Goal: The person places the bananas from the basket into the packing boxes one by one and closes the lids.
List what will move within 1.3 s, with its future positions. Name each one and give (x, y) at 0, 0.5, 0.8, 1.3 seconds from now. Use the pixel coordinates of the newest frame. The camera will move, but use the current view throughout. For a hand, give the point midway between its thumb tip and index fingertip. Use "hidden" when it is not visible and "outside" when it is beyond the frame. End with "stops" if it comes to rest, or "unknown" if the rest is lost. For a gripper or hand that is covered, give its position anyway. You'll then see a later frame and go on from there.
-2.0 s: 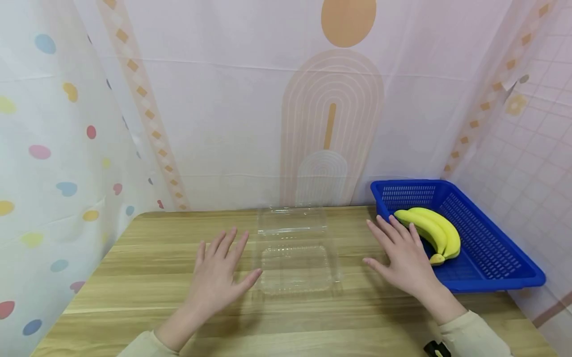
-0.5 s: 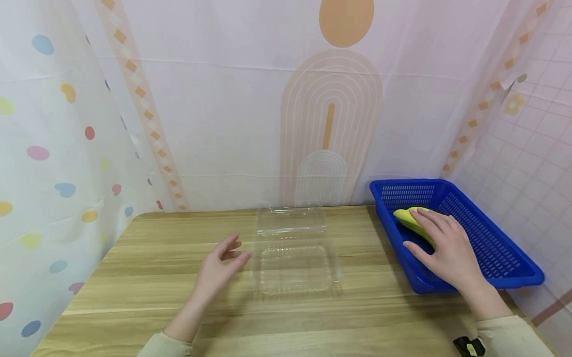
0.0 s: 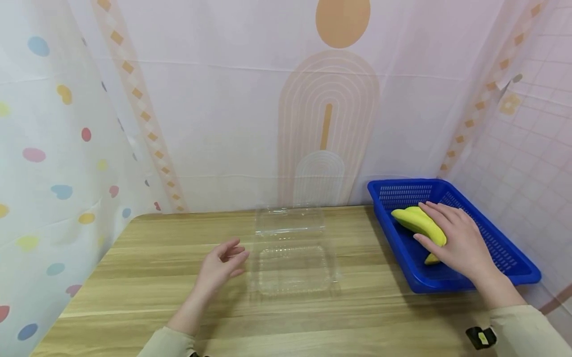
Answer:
right hand: (400, 220) (408, 213) (412, 210) (412, 204)

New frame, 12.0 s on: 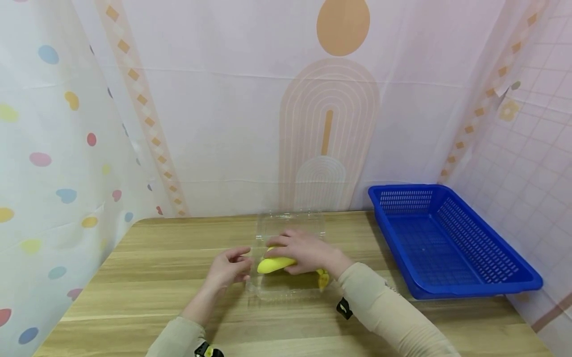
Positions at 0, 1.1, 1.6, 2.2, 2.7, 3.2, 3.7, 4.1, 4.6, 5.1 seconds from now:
bunch of yellow bananas: (286, 262) (284, 265) (296, 254) stops
left hand: (239, 255) (238, 255) (239, 255) (238, 255) (233, 243) (232, 222) (232, 221) (235, 222) (236, 222) (239, 220)
right hand: (262, 261) (260, 265) (263, 258) (275, 243) (294, 225) (312, 212) (319, 210) (319, 213) (318, 216) (315, 218)

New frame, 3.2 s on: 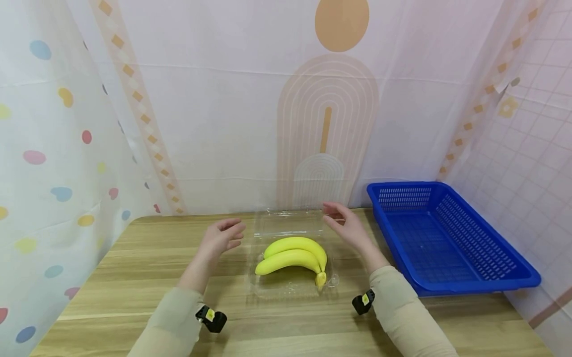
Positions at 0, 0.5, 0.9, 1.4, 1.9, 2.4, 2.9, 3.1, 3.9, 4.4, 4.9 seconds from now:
clear plastic clamshell box: (291, 268) (291, 268) (291, 268) (291, 268) (291, 266) (291, 257) stops
left hand: (230, 221) (230, 220) (233, 221) (234, 220) (237, 218) (237, 210) (237, 206) (239, 207) (236, 214) (235, 221) (234, 229)
right hand: (311, 210) (318, 208) (318, 211) (316, 214) (313, 215) (314, 206) (313, 200) (314, 200) (317, 208) (319, 217) (320, 224)

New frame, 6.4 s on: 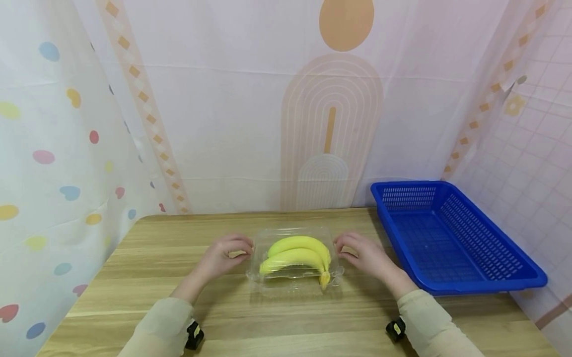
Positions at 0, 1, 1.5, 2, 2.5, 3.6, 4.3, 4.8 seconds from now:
left hand: (238, 255) (237, 259) (237, 261) (237, 262) (235, 260) (236, 267) (240, 272) (242, 275)
right hand: (325, 252) (325, 257) (325, 257) (327, 256) (327, 256) (328, 262) (324, 264) (323, 267)

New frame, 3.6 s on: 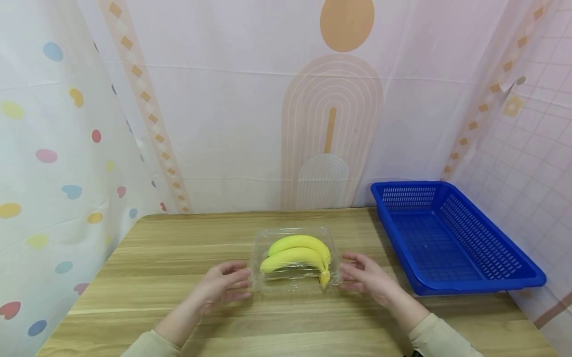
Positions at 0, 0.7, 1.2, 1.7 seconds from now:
left hand: (236, 266) (240, 271) (242, 274) (242, 276)

